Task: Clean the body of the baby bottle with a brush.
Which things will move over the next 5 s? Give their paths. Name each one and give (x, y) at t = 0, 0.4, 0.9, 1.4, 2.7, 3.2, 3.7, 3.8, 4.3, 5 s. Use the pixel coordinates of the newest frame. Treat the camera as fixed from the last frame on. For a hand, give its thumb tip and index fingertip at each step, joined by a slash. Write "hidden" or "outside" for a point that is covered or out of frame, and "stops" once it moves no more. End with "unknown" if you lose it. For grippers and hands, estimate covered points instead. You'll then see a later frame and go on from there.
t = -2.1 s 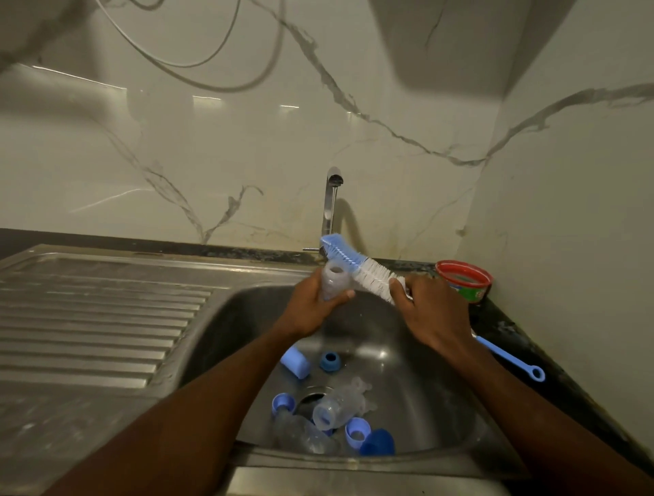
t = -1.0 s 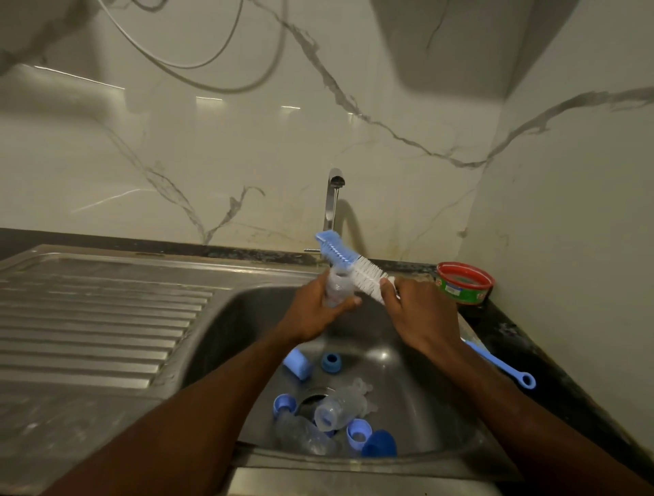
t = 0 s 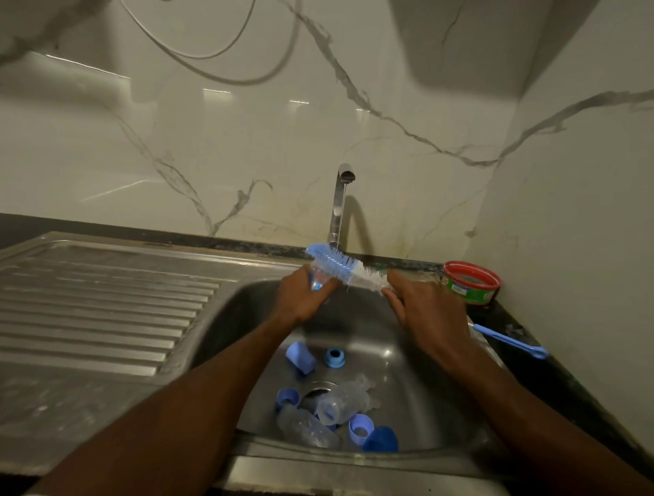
small clear baby bottle: (320, 278) (329, 282) (351, 296) (343, 286) (354, 294) (355, 298) (353, 292) (347, 295) (332, 313) (320, 275)
blue and white bottle brush: (375, 280) (373, 280) (382, 277) (385, 280) (366, 273) (370, 273) (369, 273) (379, 272) (399, 288) (398, 288)
left hand: (338, 280)/(322, 272) (348, 285)/(335, 274) (362, 312)/(356, 280) (359, 298)/(354, 269) (368, 301)/(357, 293) (365, 314)/(363, 279) (371, 305)/(361, 273) (362, 313)/(342, 280) (324, 326)/(339, 291) (332, 286)/(323, 261)
right hand: (383, 287)/(386, 283) (380, 285)/(385, 283) (388, 278)/(399, 279) (391, 278)/(396, 290) (370, 277)/(379, 280) (375, 275)/(383, 272) (375, 276)/(384, 280) (390, 274)/(400, 276) (406, 285)/(419, 285) (409, 286)/(415, 275)

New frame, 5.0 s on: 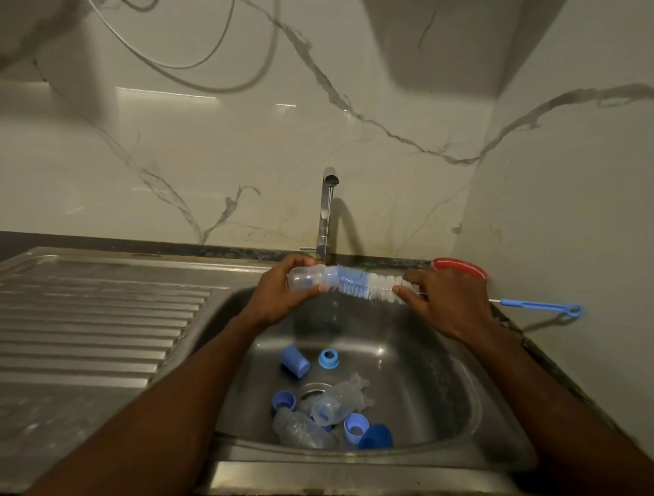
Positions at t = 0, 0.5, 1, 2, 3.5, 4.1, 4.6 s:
small clear baby bottle: (310, 278) (320, 301) (320, 282) (323, 311) (303, 287) (304, 290) (313, 300)
blue and white bottle brush: (386, 287) (372, 305) (372, 292) (362, 309) (354, 295) stops
left hand: (322, 289)/(311, 264) (329, 314)/(329, 284) (324, 298)/(320, 264) (321, 322)/(327, 290) (305, 299)/(299, 268) (305, 304)/(301, 275) (314, 315)/(319, 283)
right hand: (396, 286)/(403, 274) (375, 304)/(382, 293) (377, 291)/(384, 283) (363, 305)/(371, 289) (357, 293)/(366, 284) (358, 295)/(368, 286) (356, 302)/(364, 288)

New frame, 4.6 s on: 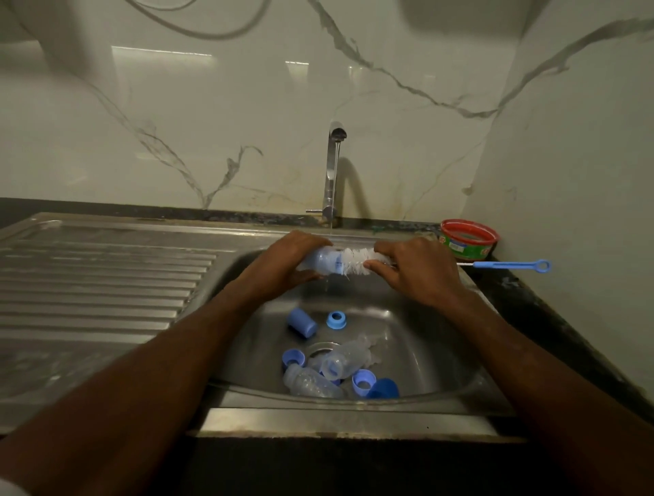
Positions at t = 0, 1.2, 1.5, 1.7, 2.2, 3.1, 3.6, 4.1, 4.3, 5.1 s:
small clear baby bottle: (321, 261) (318, 271) (322, 269) (329, 264) (323, 260) (308, 253) (318, 272) (328, 268) (311, 264) (333, 266)
blue and white bottle brush: (364, 260) (361, 265) (357, 258) (372, 256) (368, 254) (366, 263) (364, 264) (369, 255) (349, 263) (372, 256)
left hand: (322, 276)/(326, 244) (321, 284)/(318, 252) (328, 299)/(323, 244) (323, 281)/(329, 247) (322, 278)/(322, 245) (305, 265)/(309, 235) (322, 287)/(325, 253) (322, 288)/(328, 252) (319, 280)/(310, 237) (330, 286)/(335, 246)
right hand: (365, 262)/(372, 248) (363, 266)/(369, 251) (360, 258)/(369, 247) (374, 256)/(383, 247) (369, 254)/(381, 244) (368, 262)/(373, 250) (368, 263)/(374, 251) (372, 252)/(382, 243) (354, 260)/(364, 251) (376, 251)/(391, 250)

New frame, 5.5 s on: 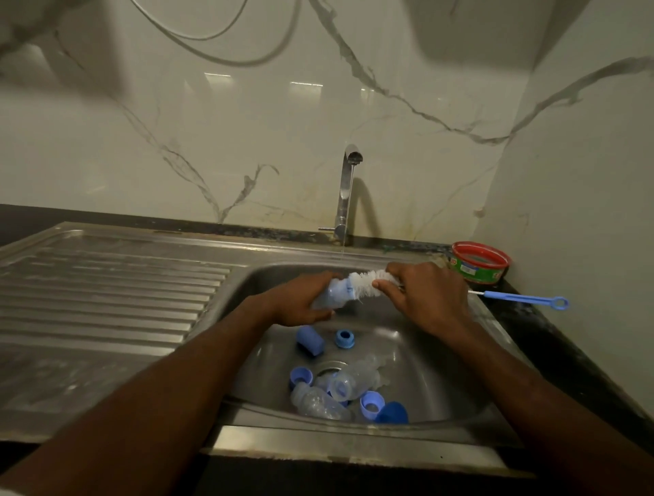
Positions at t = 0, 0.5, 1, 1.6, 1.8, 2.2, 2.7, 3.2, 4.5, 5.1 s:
small clear baby bottle: (333, 295) (317, 277) (333, 277) (331, 284) (329, 287) (336, 291) (327, 287) (341, 305) (314, 316) (332, 270)
blue and white bottle brush: (372, 283) (376, 278) (376, 283) (371, 285) (363, 281) (371, 301) (364, 286) (379, 294) (406, 310) (384, 314)
left hand: (332, 313)/(339, 274) (321, 290)/(321, 258) (327, 287)/(339, 255) (334, 294)/(340, 266) (337, 305)/(335, 261) (333, 302)/(340, 264) (331, 302)/(331, 266) (335, 331)/(346, 283) (308, 304)/(310, 283) (343, 282)/(329, 265)
right hand: (376, 279)/(385, 271) (379, 279)/(386, 271) (382, 284)/(384, 274) (374, 284)/(379, 277) (369, 281)/(380, 279) (371, 299)/(386, 300) (373, 291)/(373, 275) (377, 290)/(389, 284) (406, 307)/(417, 292) (386, 309)/(394, 295)

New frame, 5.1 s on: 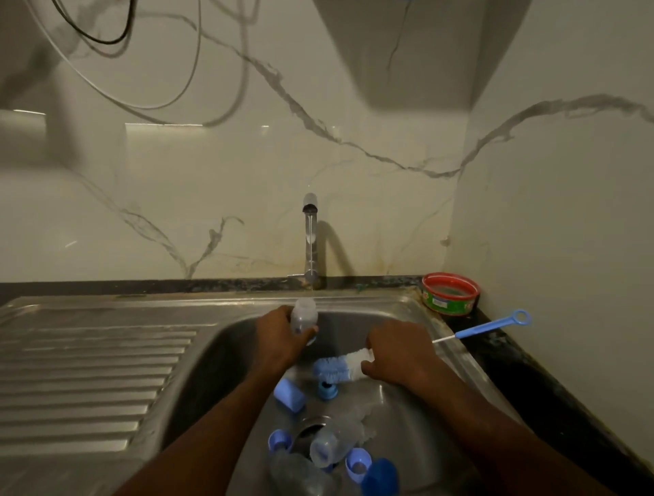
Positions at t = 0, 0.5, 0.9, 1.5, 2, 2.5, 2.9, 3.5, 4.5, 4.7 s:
small clear baby bottle: (304, 319) (312, 322) (308, 320) (312, 336) (307, 345) (313, 342) (314, 346) (311, 323) (318, 339) (309, 340)
blue and white bottle brush: (359, 363) (354, 374) (353, 376) (353, 380) (353, 387) (354, 391) stops
left hand: (315, 331)/(300, 315) (322, 331)/(305, 310) (318, 330)/(300, 309) (323, 337)/(304, 318) (316, 343)/(301, 335) (323, 346)/(302, 330) (324, 347)/(303, 334) (320, 337)/(305, 321) (316, 348)/(314, 313) (315, 352)/(302, 325)
right hand: (359, 358)/(368, 341) (350, 372)/(363, 356) (352, 372)/(365, 356) (353, 379)/(363, 362) (355, 385)/(366, 369) (354, 389)/(365, 369) (354, 392)/(365, 373) (354, 391)/(365, 370) (353, 393)/(361, 371) (352, 394)/(363, 376)

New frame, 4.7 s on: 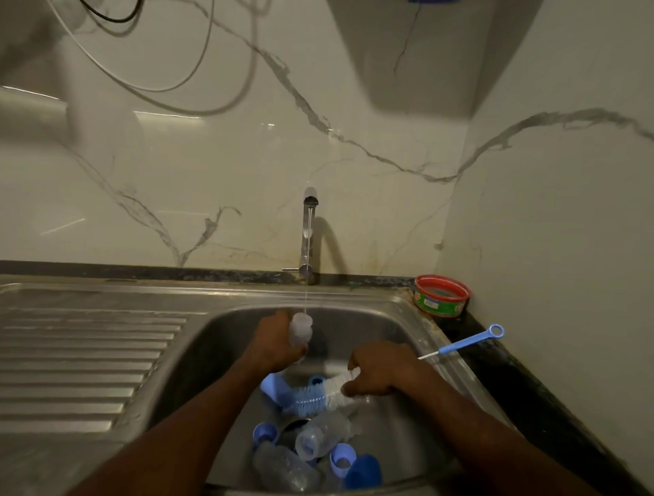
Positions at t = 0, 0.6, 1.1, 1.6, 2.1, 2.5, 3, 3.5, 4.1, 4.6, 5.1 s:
small clear baby bottle: (300, 333) (303, 331) (304, 328) (304, 329) (303, 329) (304, 348) (308, 340) (309, 331) (312, 319) (304, 335) (265, 252)
blue and white bottle brush: (340, 389) (339, 390) (338, 391) (335, 394) (335, 394) (335, 394) (333, 394) (335, 393) (336, 391) (346, 378) (349, 306)
left hand: (306, 346)/(295, 318) (312, 339)/(299, 321) (312, 336)/(297, 315) (312, 337)/(299, 315) (310, 333)/(296, 320) (310, 340)/(296, 327) (315, 337)/(299, 326) (316, 333)/(297, 321) (323, 323)/(307, 313) (312, 347)/(300, 310) (284, 260)/(247, 233)
right hand: (342, 387)/(353, 370) (341, 390)/(353, 378) (339, 390)/(350, 374) (338, 392)/(351, 379) (338, 392)/(351, 379) (338, 392)/(351, 377) (335, 392)/(348, 376) (337, 391)/(349, 378) (336, 389)/(347, 367) (347, 372)/(357, 354) (347, 306)/(363, 294)

